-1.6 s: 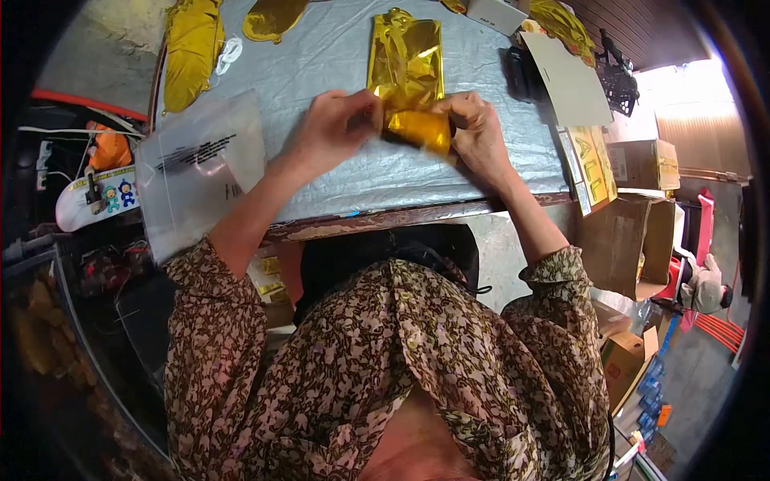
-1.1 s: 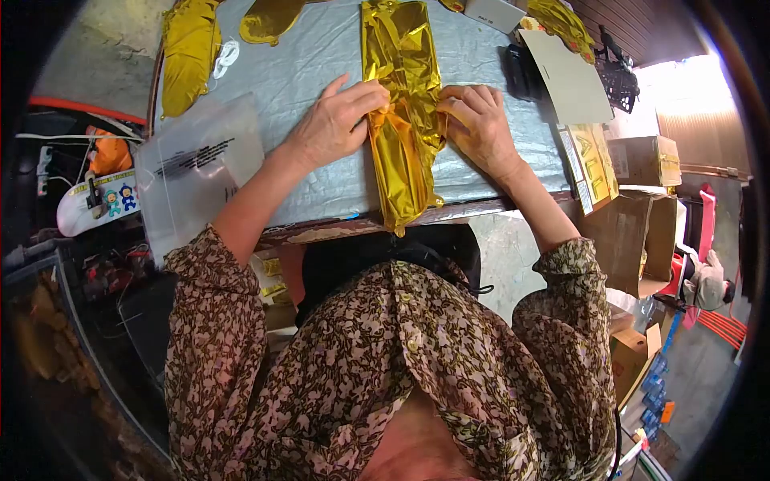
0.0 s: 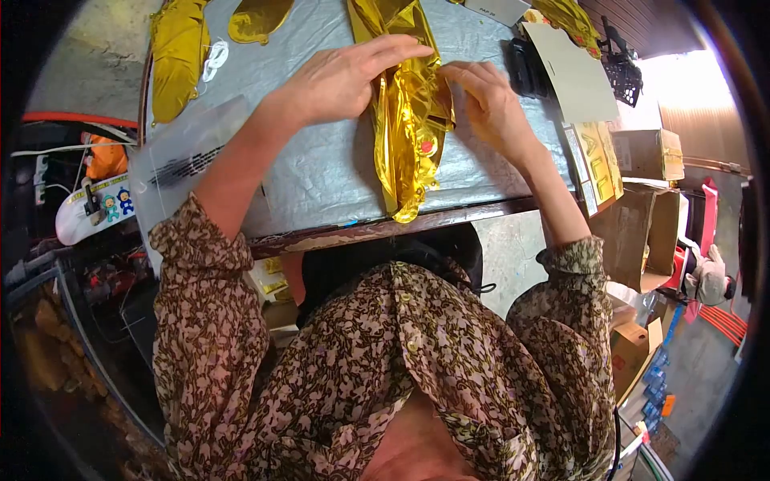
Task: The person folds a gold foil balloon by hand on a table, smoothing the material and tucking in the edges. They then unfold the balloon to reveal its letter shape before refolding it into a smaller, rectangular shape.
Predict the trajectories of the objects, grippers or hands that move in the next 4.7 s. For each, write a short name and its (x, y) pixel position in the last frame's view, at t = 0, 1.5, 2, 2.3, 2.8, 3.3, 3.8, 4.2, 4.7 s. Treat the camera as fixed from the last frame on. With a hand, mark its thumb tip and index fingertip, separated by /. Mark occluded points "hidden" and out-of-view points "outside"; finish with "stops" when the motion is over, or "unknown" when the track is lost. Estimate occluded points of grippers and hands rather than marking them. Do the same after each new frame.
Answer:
gold foil letter A balloon: (405, 89) (378, 91) (392, 89) (394, 92) (390, 93) (386, 92) (389, 94) (383, 99) (385, 104)
left hand: (365, 72)/(427, 50) (324, 88)/(350, 84) (362, 91)/(371, 85) (366, 98)/(382, 82) (359, 106)/(396, 75) (359, 104)/(397, 62) (358, 102)/(390, 71) (362, 106)/(388, 77) (367, 105)/(390, 78)
right hand: (465, 91)/(442, 70) (391, 141)/(364, 120) (398, 147)/(380, 129) (401, 150)/(395, 132) (432, 123)/(404, 99) (403, 135)/(380, 115) (388, 149)/(357, 136) (391, 175)/(368, 154) (388, 187)/(374, 176)

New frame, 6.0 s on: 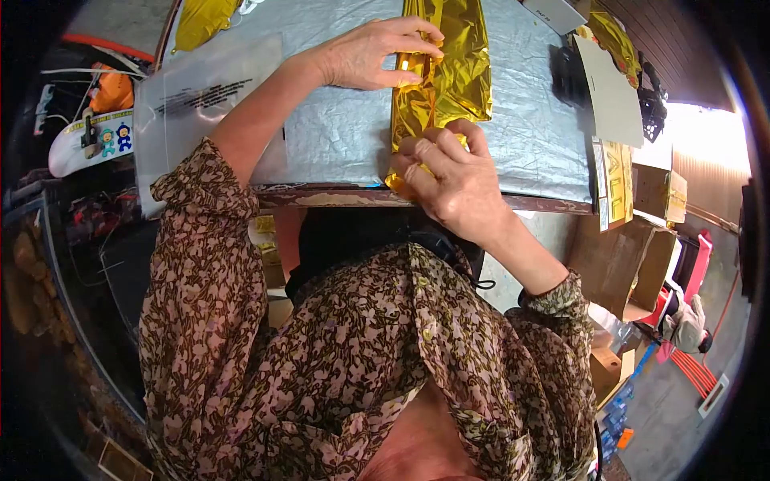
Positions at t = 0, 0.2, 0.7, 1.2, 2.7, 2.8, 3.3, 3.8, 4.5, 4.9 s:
gold foil letter A balloon: (440, 79) (439, 80) (438, 82) (438, 81) (454, 75) (456, 77) (450, 34) (453, 33) (458, 37) (454, 51)
left hand: (416, 77)/(439, 55) (414, 76)/(441, 56) (418, 79)/(442, 56) (419, 76)/(446, 59) (402, 83)/(420, 79) (403, 80)/(423, 76) (418, 48)/(406, 53) (419, 61)/(417, 44) (421, 65)/(422, 49) (418, 74)/(420, 54)
right hand: (407, 185)/(397, 161) (411, 184)/(404, 166) (387, 223)/(386, 159) (393, 210)/(390, 187) (487, 124)/(465, 95) (508, 113)/(490, 79) (486, 72)/(482, 69) (485, 69)/(480, 71) (477, 84)/(479, 77) (484, 98)/(488, 77)

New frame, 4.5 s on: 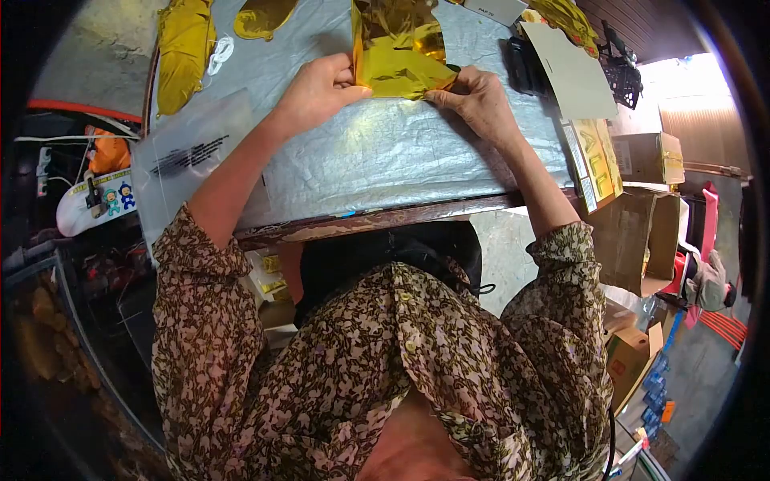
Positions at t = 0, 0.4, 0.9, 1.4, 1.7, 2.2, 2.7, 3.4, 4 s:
gold foil letter A balloon: (399, 54) (398, 70) (404, 105) (408, 109) (406, 110) (405, 103) (400, 94) (411, 118) (432, 64)
left hand: (368, 92)/(369, 75) (367, 102)/(366, 81) (357, 134)/(382, 119) (365, 131)/(386, 120) (365, 149)/(381, 142) (356, 150)/(374, 140) (356, 154)/(373, 140) (337, 127)/(384, 108) (384, 112)/(380, 102)
right hand: (428, 96)/(430, 88) (439, 107)/(437, 86) (448, 127)/(439, 111) (449, 135)/(443, 123) (448, 138)/(444, 125) (445, 141)/(445, 130) (441, 150)/(429, 110) (425, 173)/(400, 153) (427, 69)/(424, 73)

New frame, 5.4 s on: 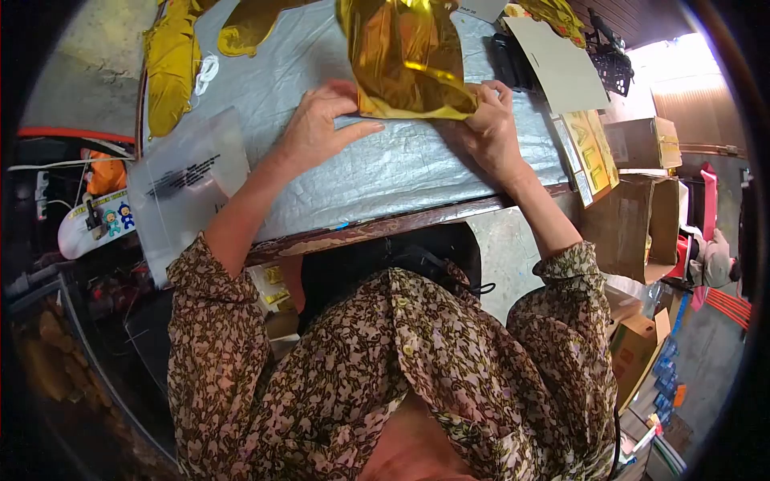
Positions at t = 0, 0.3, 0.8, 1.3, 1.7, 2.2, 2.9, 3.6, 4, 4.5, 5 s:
gold foil letter A balloon: (407, 63) (377, 96) (367, 96) (346, 97) (345, 84) (373, 86) (341, 92) (340, 96) (354, 87) (336, 91) (357, 99)
left hand: (376, 126)/(374, 110) (331, 82)/(350, 57) (342, 126)/(301, 52) (307, 119)/(273, 93) (320, 122)/(277, 93) (309, 127)/(294, 121) (284, 159)/(276, 147) (297, 151)/(266, 133) (330, 143)/(307, 136) (440, 129)/(423, 104) (308, 174)/(281, 143)
right hand: (445, 119)/(442, 108) (432, 80)/(417, 65) (406, 76)/(424, 46) (341, 148)/(346, 88) (338, 127)/(331, 101) (524, 88)/(525, 86) (325, 46)/(324, 13) (428, 45)/(435, 31) (397, 98)/(401, 78) (460, 55)/(417, 81) (458, 116)/(456, 117)

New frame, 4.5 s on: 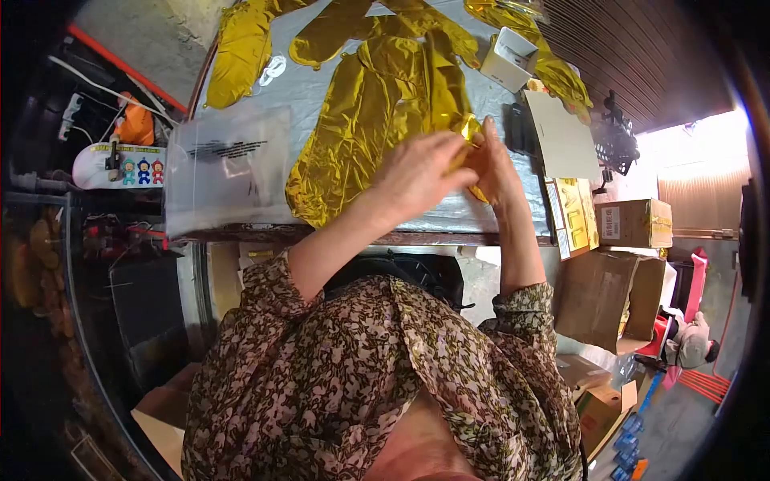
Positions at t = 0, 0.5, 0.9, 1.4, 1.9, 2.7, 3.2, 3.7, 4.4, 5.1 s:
gold foil letter A balloon: (387, 120) (403, 131) (404, 132) (402, 134) (409, 136) stops
left hand: (464, 170)/(454, 148) (348, 180)/(333, 148) (324, 168)/(299, 155) (312, 160)/(301, 156) (320, 170)/(310, 165) (320, 151)/(308, 139) stops
right hand: (489, 118)/(451, 130) (475, 165)/(474, 166) (485, 180)/(483, 183) (486, 179)/(487, 183) (502, 185)/(502, 187) (493, 193)/(494, 194) (495, 188)/(494, 188) (495, 185)/(494, 185) (484, 185)/(482, 182) (487, 187)/(486, 188)

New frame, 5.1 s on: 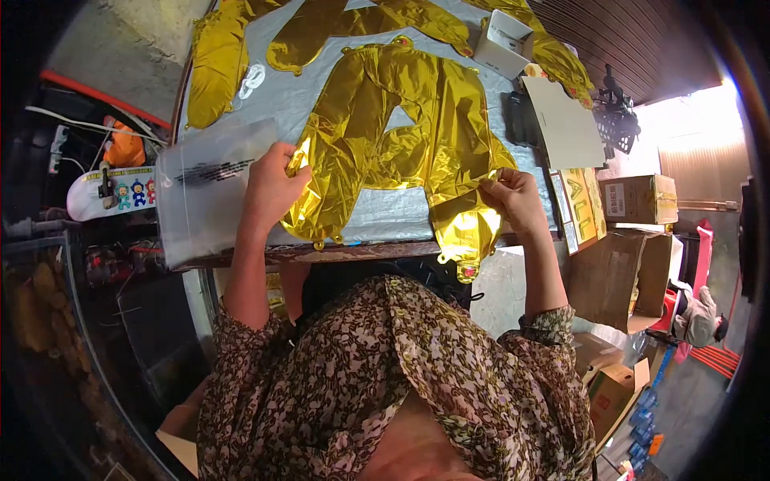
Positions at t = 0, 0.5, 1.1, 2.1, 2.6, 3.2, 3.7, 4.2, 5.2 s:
gold foil letter A balloon: (398, 133) (397, 134) (399, 135) (404, 136) (408, 141) (364, 142) (375, 141) (388, 142) (371, 142)
left hand: (306, 168)/(293, 154) (306, 167)/(293, 153) (392, 96)/(402, 90) (403, 95)/(417, 92) (407, 91)/(427, 94) (425, 91)/(418, 91) (422, 88)/(418, 83) (423, 91)/(417, 87) (383, 91)/(405, 70)
right hand: (483, 182)/(481, 183) (455, 156)/(450, 127) (452, 160)/(446, 132) (490, 172)/(510, 174) (502, 157)/(505, 162) (399, 152)/(388, 142) (364, 205)/(363, 191) (446, 166)/(455, 133) (430, 131)/(432, 95)

